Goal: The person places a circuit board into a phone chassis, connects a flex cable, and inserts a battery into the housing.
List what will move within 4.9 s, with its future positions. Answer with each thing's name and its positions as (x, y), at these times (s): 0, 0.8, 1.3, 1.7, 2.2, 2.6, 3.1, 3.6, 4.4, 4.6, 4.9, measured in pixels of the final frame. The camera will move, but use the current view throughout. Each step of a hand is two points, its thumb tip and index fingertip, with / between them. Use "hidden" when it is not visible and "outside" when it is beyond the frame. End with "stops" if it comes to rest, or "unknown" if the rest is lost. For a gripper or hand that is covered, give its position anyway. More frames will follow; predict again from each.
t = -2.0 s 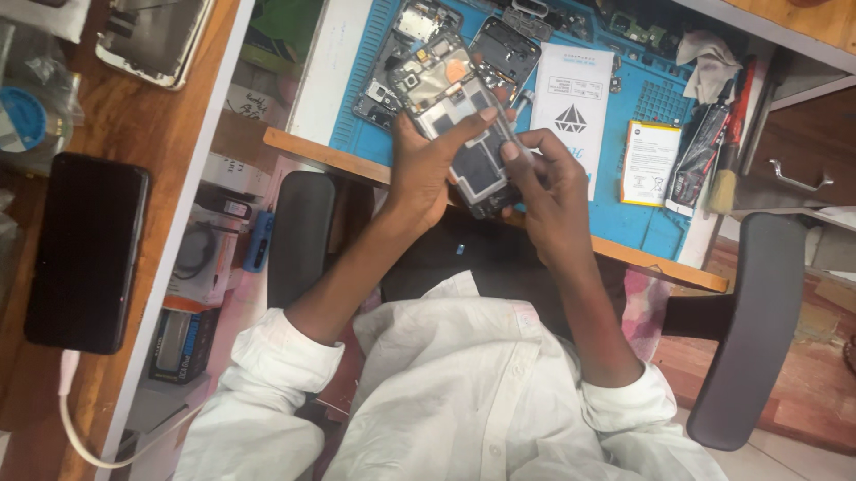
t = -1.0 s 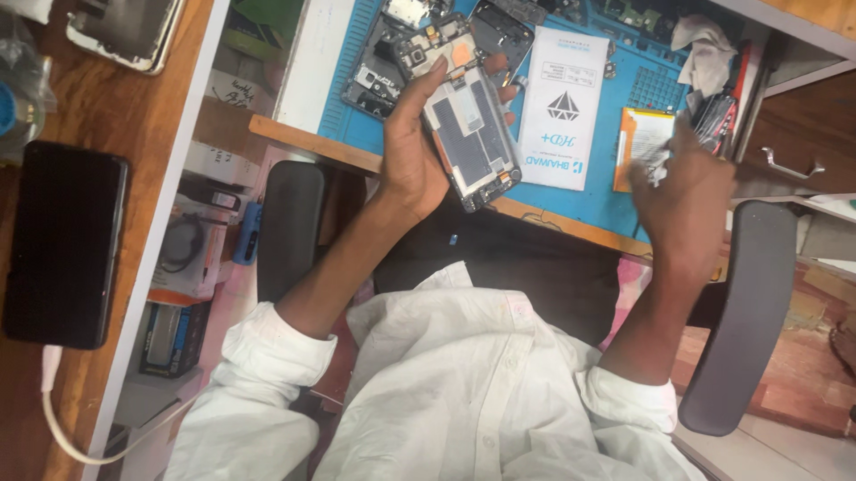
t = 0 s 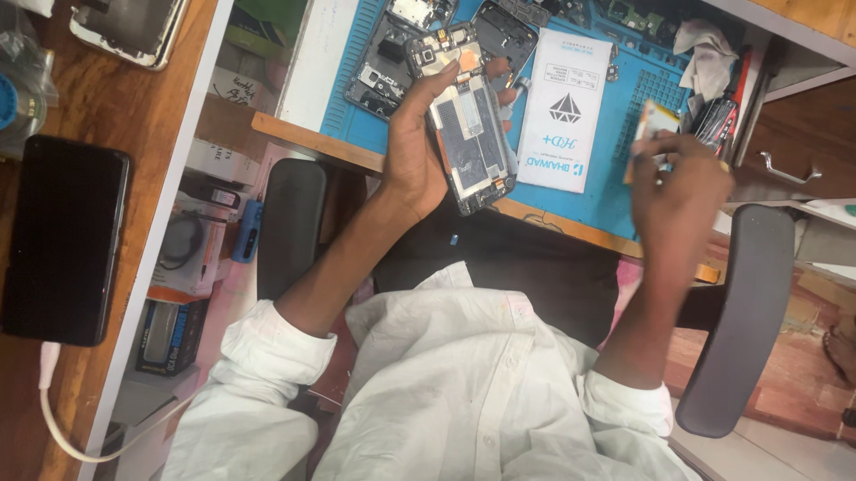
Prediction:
opened smartphone with exposed circuit board: (463, 119) (464, 121) (462, 123) (466, 123) (474, 125) (475, 125) (471, 118) (476, 119) stops
white phone battery with orange and yellow edges: (651, 142) (647, 129) (688, 145) (695, 146) (688, 126) (512, 138) (484, 125) (482, 129) (490, 140) stops
left hand: (445, 71)/(483, 54) (446, 71)/(484, 59) (444, 73)/(484, 62) (445, 72)/(489, 61) (442, 71)/(494, 60) (431, 71)/(498, 70) (444, 77)/(478, 53) (406, 71)/(473, 48) (402, 73)/(487, 57) (399, 79)/(491, 64) (404, 78)/(494, 63)
right hand: (640, 144)/(645, 146) (619, 136)/(630, 134) (711, 157)/(742, 131) (691, 169)/(730, 153) (686, 135)/(712, 134) (520, 166)/(537, 165) (472, 171)/(486, 151) (461, 172)/(476, 128) (474, 171)/(484, 153) (488, 158)/(498, 154) (475, 162)/(486, 160)

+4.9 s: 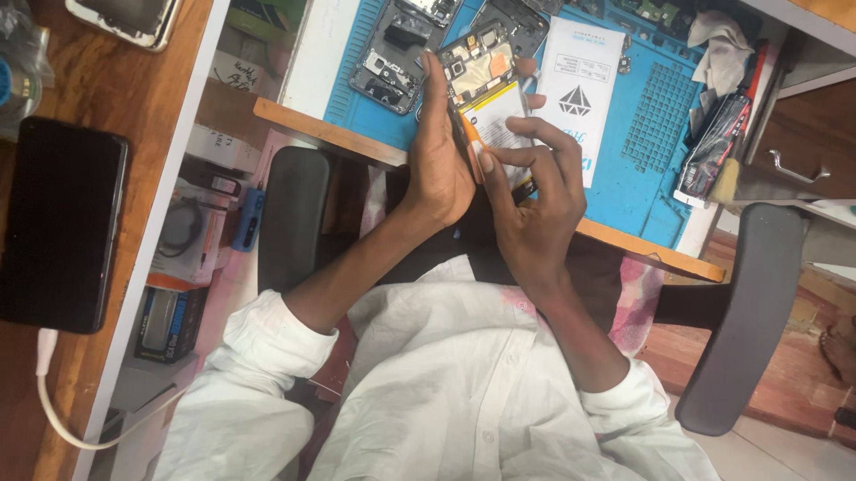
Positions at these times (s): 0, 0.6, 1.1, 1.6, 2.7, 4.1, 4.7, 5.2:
opened smartphone with exposed circuit board: (492, 115) (505, 125) (502, 113) (521, 116) (509, 150) (514, 148) (520, 158) (518, 156)
white phone battery with orange and yellow edges: (500, 136) (507, 151) (508, 136) (524, 140) (506, 175) (509, 175) (514, 185) (511, 183)
left hand: (415, 67)/(508, 55) (479, 77)/(506, 34) (517, 110)/(502, 23) (520, 103)/(521, 55) (528, 109)/(528, 87) (537, 113)/(533, 91) (539, 135)/(535, 88) (538, 134)/(535, 91)
right hand: (484, 157)/(496, 155) (501, 156)/(518, 150) (493, 199)/(543, 125) (512, 186)/(567, 133) (563, 106)/(548, 89) (551, 129)/(557, 82) (555, 135)/(564, 96) (550, 129)/(556, 99)

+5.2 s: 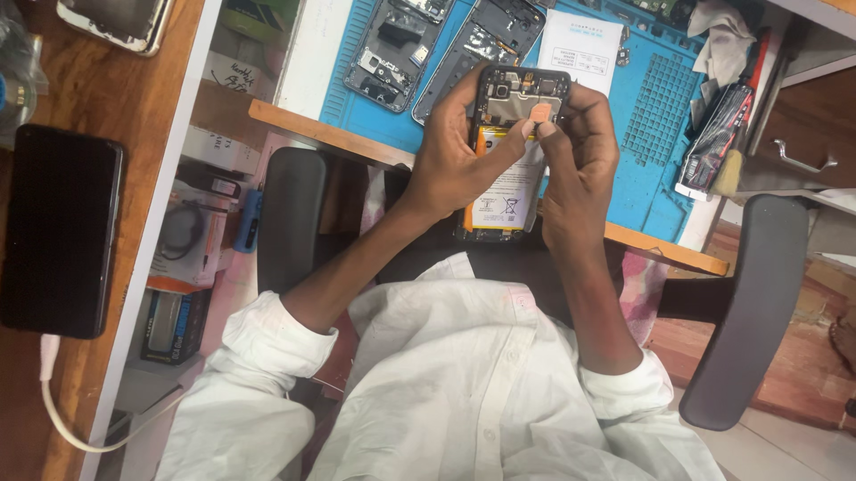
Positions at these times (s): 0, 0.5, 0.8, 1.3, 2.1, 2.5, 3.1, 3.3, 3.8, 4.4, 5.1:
opened smartphone with exposed circuit board: (512, 152) (484, 116) (503, 112) (541, 105) (547, 124) (534, 104) (491, 172) (494, 177) (480, 162) (492, 171) (495, 177)
white phone battery with orange and yellow edges: (506, 179) (490, 142) (507, 139) (544, 131) (541, 156) (536, 136) (515, 211) (522, 218) (518, 196) hidden hidden
left hand: (532, 129)/(528, 86) (487, 82)/(476, 62) (478, 74)/(487, 46) (528, 123)/(513, 30) (532, 140)/(529, 66) (526, 120)/(526, 60) (448, 147)/(498, 128) (454, 142)/(492, 128) (489, 124)/(497, 124) (520, 156)/(520, 134) (525, 151)/(525, 137)
right hand: (544, 124)/(549, 93) (459, 212)/(528, 95) (476, 186)/(539, 87) (510, 181)/(564, 90) (576, 118)/(587, 86) (567, 145)/(563, 102) (519, 198)/(488, 198) (515, 197)/(483, 207) (527, 180)/(520, 167) (531, 197)/(528, 192) (533, 191)/(532, 191)

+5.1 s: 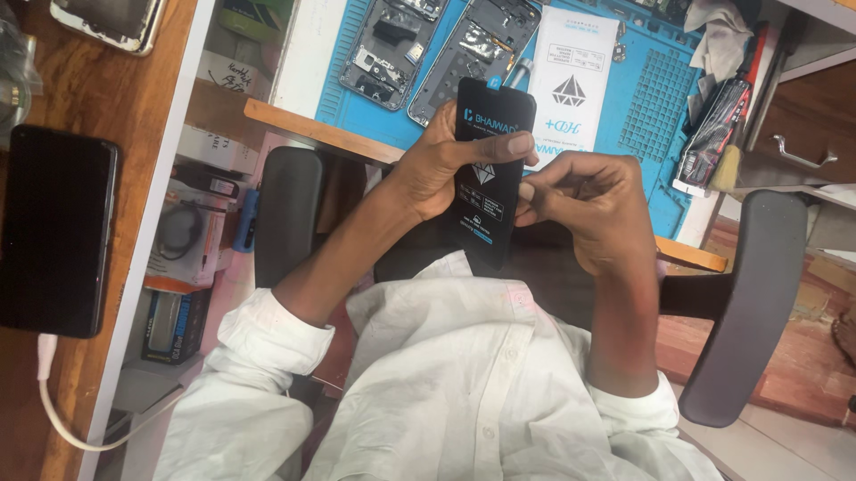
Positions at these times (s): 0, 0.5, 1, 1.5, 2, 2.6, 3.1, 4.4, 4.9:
opened smartphone with exposed circuit board: (488, 174) (487, 171) (486, 172) (487, 171) (487, 171) (486, 169) (486, 170) (482, 141) (451, 163)
left hand: (517, 148)/(518, 133) (515, 142)/(515, 130) (516, 141)/(515, 129) (517, 142)/(513, 128) (517, 142)/(514, 126) (519, 141)/(513, 121) (518, 145)/(514, 128) (482, 84)/(499, 81) (396, 51)/(439, 111)
right hand: (527, 188)/(526, 187) (523, 183)/(524, 185) (527, 183)/(525, 185) (529, 182)/(526, 184) (531, 181)/(526, 183) (528, 175)/(526, 182) (529, 177)/(525, 183) (581, 149)/(616, 100) (569, 150)/(591, 109)

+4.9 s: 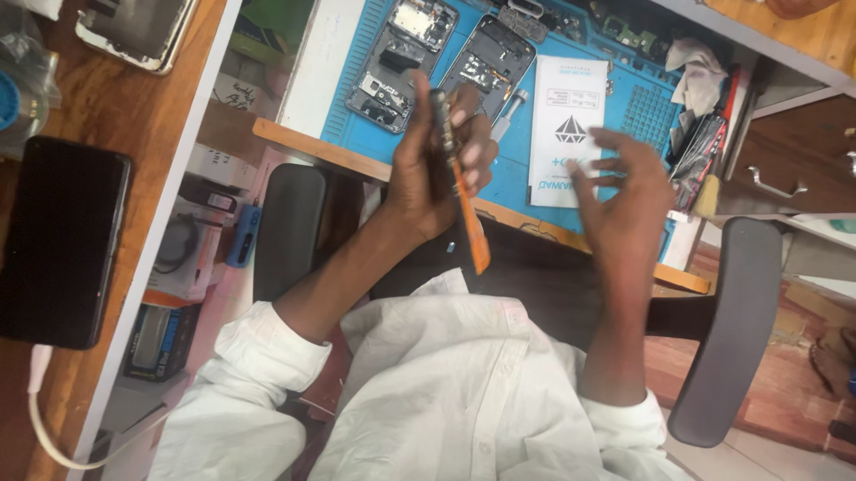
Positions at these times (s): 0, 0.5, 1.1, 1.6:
opened smartphone with exposed circuit board: (459, 182) (427, 197) (448, 187) (488, 154)
white phone battery with orange and yellow edges: (472, 223) (435, 218) (453, 207) (487, 175)
left hand: (412, 78)/(449, 134) (374, 59)/(426, 138) (382, 62)/(500, 89) (506, 108)/(519, 101)
right hand: (567, 172)/(588, 135) (464, 260)/(448, 231) (484, 231)/(473, 222) (510, 205)/(505, 200)

